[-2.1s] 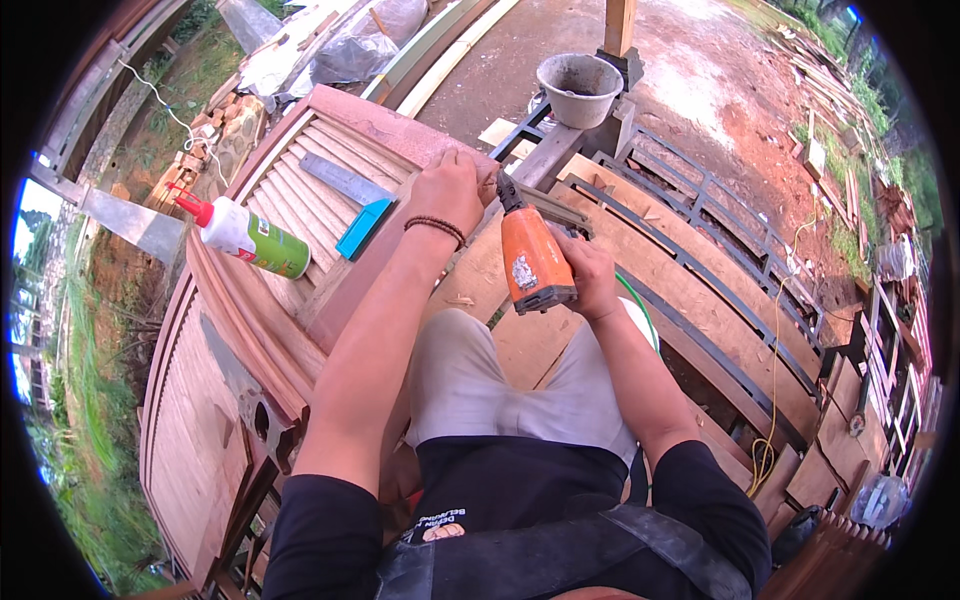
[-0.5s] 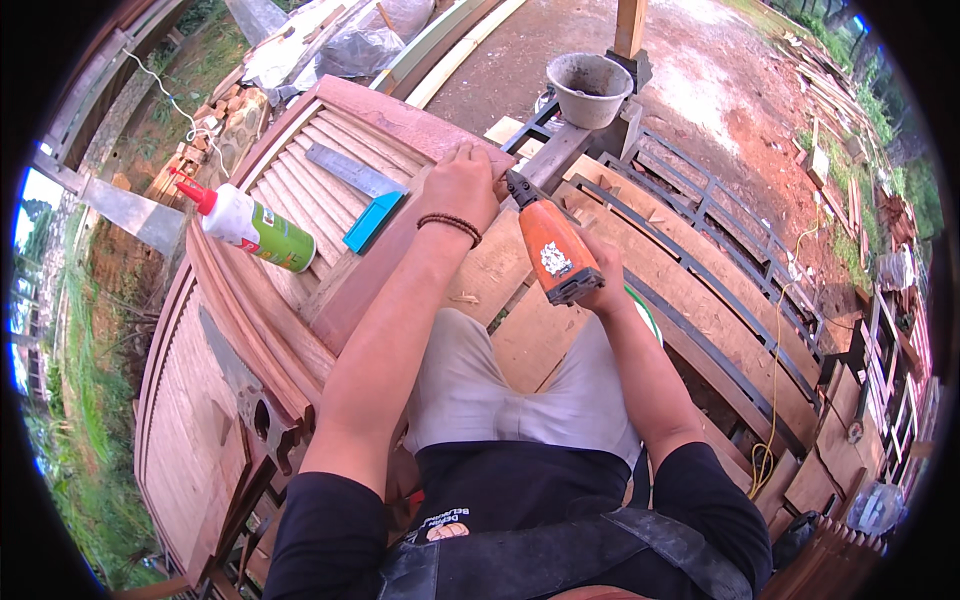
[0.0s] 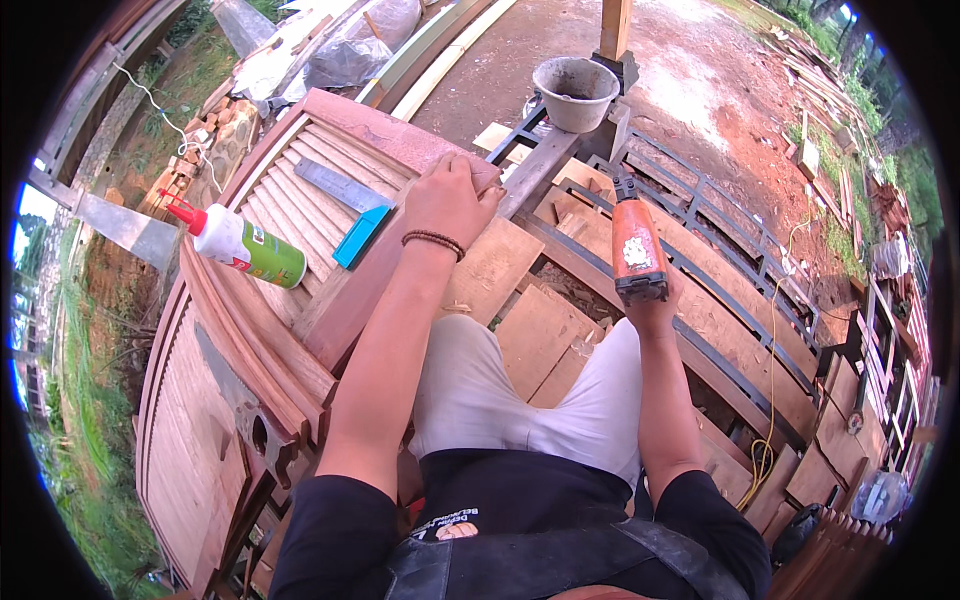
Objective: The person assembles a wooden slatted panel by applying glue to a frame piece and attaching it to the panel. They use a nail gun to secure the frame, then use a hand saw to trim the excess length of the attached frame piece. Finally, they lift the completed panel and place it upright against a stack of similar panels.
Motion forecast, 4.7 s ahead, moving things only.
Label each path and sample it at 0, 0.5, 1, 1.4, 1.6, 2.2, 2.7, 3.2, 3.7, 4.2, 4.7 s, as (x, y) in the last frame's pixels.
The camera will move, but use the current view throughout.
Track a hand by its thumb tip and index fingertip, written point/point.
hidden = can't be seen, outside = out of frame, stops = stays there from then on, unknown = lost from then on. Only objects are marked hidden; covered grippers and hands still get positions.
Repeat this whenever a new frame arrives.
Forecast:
orange nail gun: (638, 247) (637, 275) (611, 386) (596, 427) (597, 424) (567, 436) (556, 433) (560, 436) (555, 439) (566, 441) (662, 411)
try square with teal handle: (351, 198) (351, 198) (343, 209) (309, 195) (315, 142) (455, 127) (444, 171) (408, 204) (406, 209) (411, 229) (407, 114)
left hand: (496, 190)/(464, 174) (459, 169)/(450, 164) (374, 257)/(349, 251) (364, 255)/(342, 249) (406, 171)/(400, 158) (485, 182)/(499, 172) (486, 198)/(500, 182) (455, 214)/(471, 218) (468, 229)/(468, 226) (463, 235)/(469, 234) (357, 134)/(356, 132)
right hand: (620, 267)/(641, 232) (642, 308)/(652, 272) (620, 411)/(632, 382) (600, 461)/(615, 430) (594, 457)/(614, 428) (562, 463)/(587, 444) (554, 461)/(577, 444) (558, 464)/(578, 448) (554, 464)/(576, 449) (562, 470)/(584, 452) (656, 442)/(665, 437)

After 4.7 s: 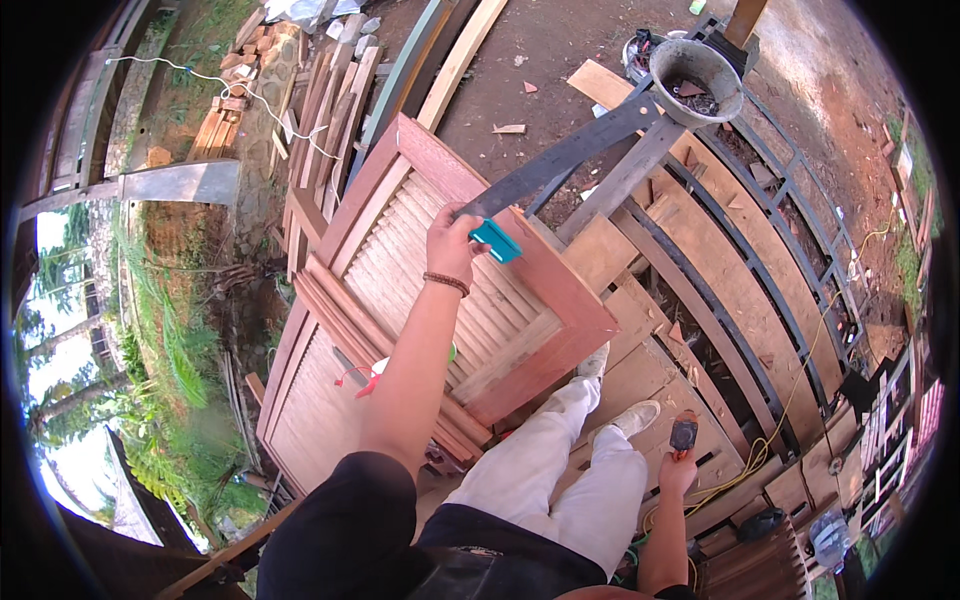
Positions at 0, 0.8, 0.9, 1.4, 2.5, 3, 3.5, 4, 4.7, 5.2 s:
orange nail gun: (684, 432) (846, 300) (851, 291) (734, 68) (517, 127) (514, 136) (512, 131) (523, 134) (505, 123) (504, 125)
try square with teal handle: (525, 183) (492, 297) (495, 296) (522, 256) (546, 343) stops
left hand: (477, 220)/(472, 209) (496, 356)/(475, 349) (499, 359)/(474, 349) (484, 311)/(469, 299) (386, 139)/(400, 160) (384, 143)/(398, 159) (376, 147)/(396, 158) stops
right hand: (672, 453)/(679, 449) (813, 340)/(819, 335) (818, 329)/(825, 323) (719, 140)/(728, 124) (521, 145)/(506, 140) (510, 141)/(496, 144) (509, 137)/(497, 142) (520, 141)/(508, 144) (498, 140)/(486, 135) (495, 141)/(483, 136)

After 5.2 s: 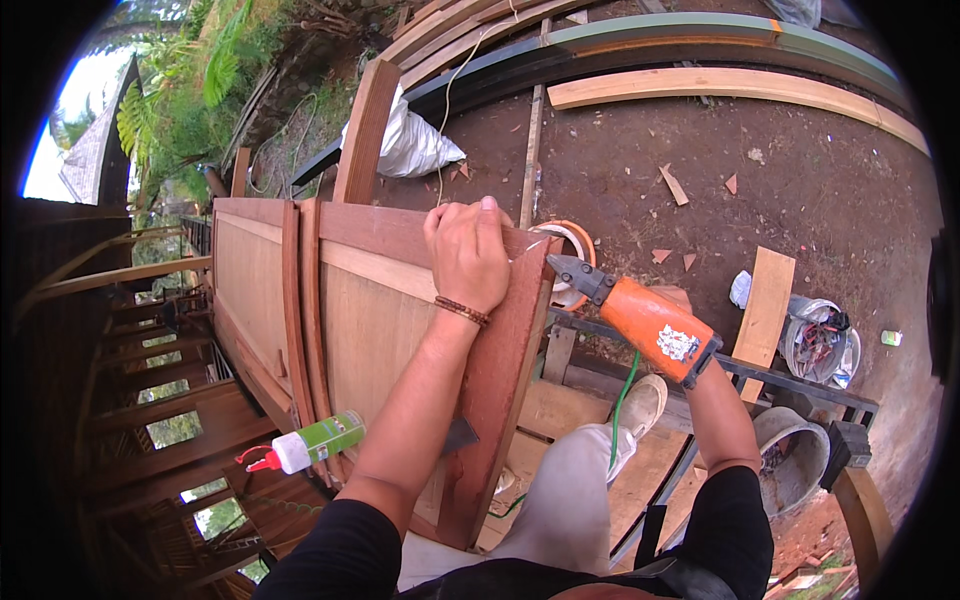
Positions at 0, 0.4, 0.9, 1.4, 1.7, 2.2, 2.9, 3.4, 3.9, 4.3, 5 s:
orange nail gun: (650, 324) (682, 372) (668, 533) (576, 580) (524, 598) (469, 594) (400, 581) (341, 539) (322, 515) (354, 506) (379, 495)
left hand: (488, 204)/(501, 231) (496, 205)/(505, 229) (505, 366)/(512, 353) (389, 509)/(395, 504) (366, 463)/(371, 458) (351, 479)/(357, 470) (351, 427)/(357, 421) (354, 442)/(355, 435) (351, 424)/(358, 419) (330, 458)/(335, 448) (351, 465)/(348, 458)
right hand: (622, 321)/(623, 300) (658, 369)/(663, 354) (635, 550)/(640, 549) outside (499, 598)/(507, 599) (445, 588)/(452, 588) (380, 566)/(396, 572) (326, 525)/(328, 526) (314, 498)/(315, 496) (348, 489)/(350, 490) (377, 481)/(375, 484)

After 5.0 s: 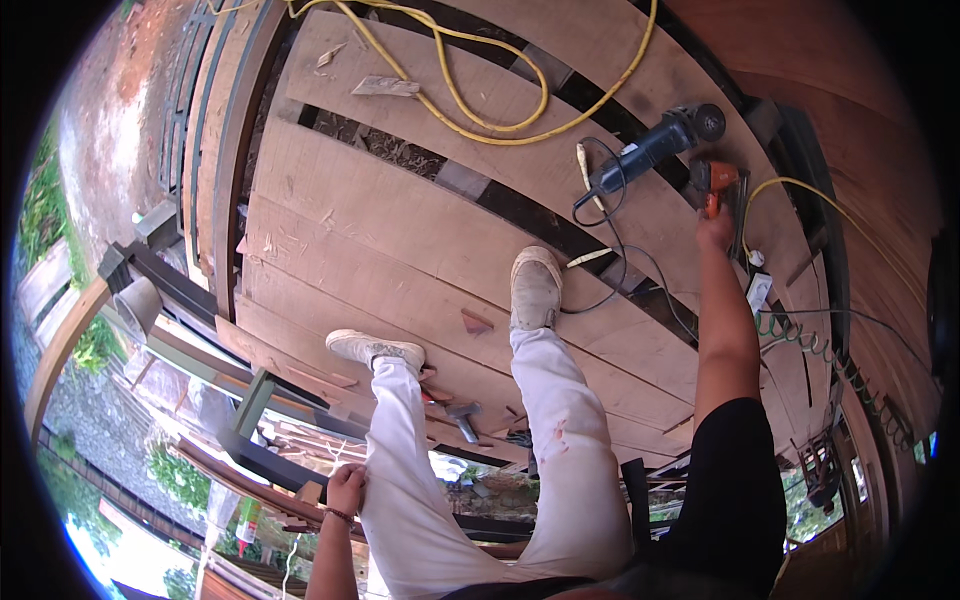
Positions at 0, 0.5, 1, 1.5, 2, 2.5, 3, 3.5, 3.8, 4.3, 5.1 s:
orange nail gun: (714, 183) (722, 206) stops
hand saw with red-brown handle: (314, 523) (314, 523) (314, 523) (316, 522) (333, 545) (349, 526) (352, 525) (349, 537) (352, 538) (352, 539) (343, 592)
bundle of wooden strips: (290, 511) (290, 511) (290, 511) (289, 515) (301, 514) (293, 534) (267, 518) (309, 441) (364, 423) (362, 412) (363, 426)
left hand: (362, 469)/(365, 471) (447, 454)/(449, 443) (401, 491)/(409, 485) (334, 496)/(343, 488) (377, 531)/(379, 527) (395, 516)/(399, 511) (387, 514)/(395, 510) (384, 528)/(387, 524) (378, 536)/(381, 529) (383, 539)/(385, 531) (425, 577)/(423, 575)
right hand: (699, 211)/(715, 202) (563, 317)/(560, 300) (658, 297)/(659, 293) (283, 501)/(263, 486) (305, 501)/(287, 495) (301, 517)/(287, 503) (263, 540)/(228, 482) (342, 403)/(338, 385) (388, 393)/(389, 378) (406, 387)/(409, 373) outside/(387, 590)

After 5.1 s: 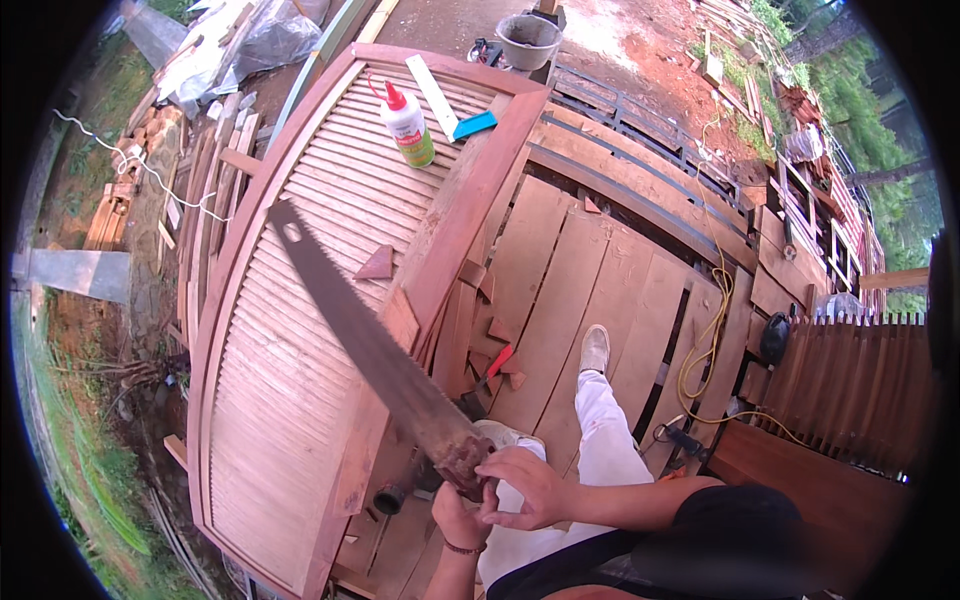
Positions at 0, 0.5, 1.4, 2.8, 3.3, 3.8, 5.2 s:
hand saw with red-brown handle: (390, 367) (580, 260) (524, 122) (521, 124) (529, 109) (523, 132) (524, 119)
left hand: (489, 482)/(468, 478) (563, 381)/(557, 362) (513, 103)/(511, 93) (509, 96)/(504, 93) stops
right hand: (490, 498)/(490, 452) (566, 344)/(576, 321) (523, 193)/(537, 174) (521, 200)/(535, 180) (525, 175)/(540, 156) (524, 207)/(541, 187) (521, 194)/(536, 176)

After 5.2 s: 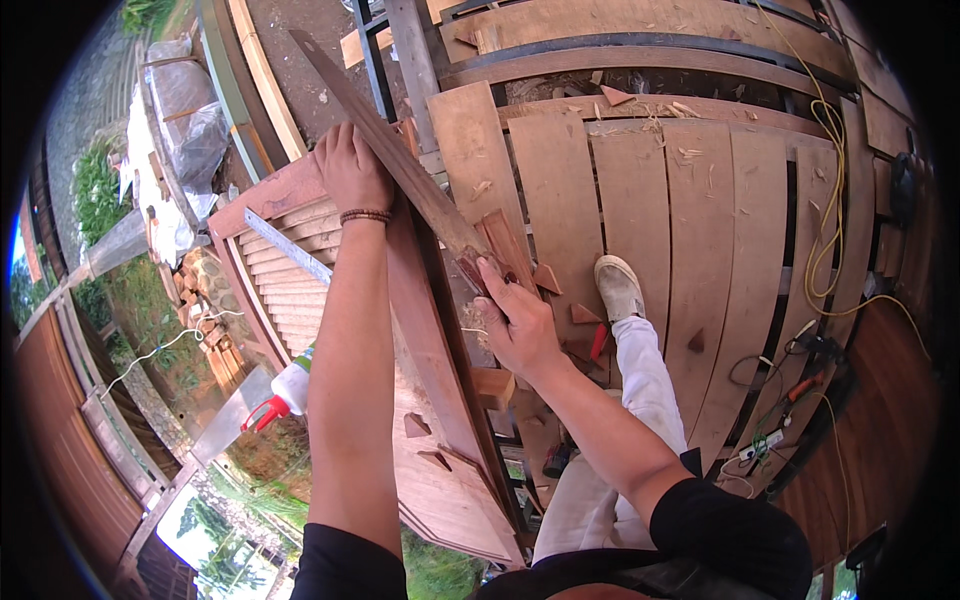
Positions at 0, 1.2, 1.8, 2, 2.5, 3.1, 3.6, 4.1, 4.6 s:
hand saw with red-brown handle: (408, 172) (436, 223) (438, 222) (419, 179) (428, 208) (432, 213) (412, 176) (425, 191) (442, 202)
right hand: (483, 305)/(486, 263) (507, 357)/(511, 322) (506, 358)/(512, 319) (490, 322)/(496, 281) (491, 341)/(497, 300) (491, 344)/(496, 302) (477, 323)/(483, 279) (483, 316)/(490, 274) (501, 346)/(510, 303)

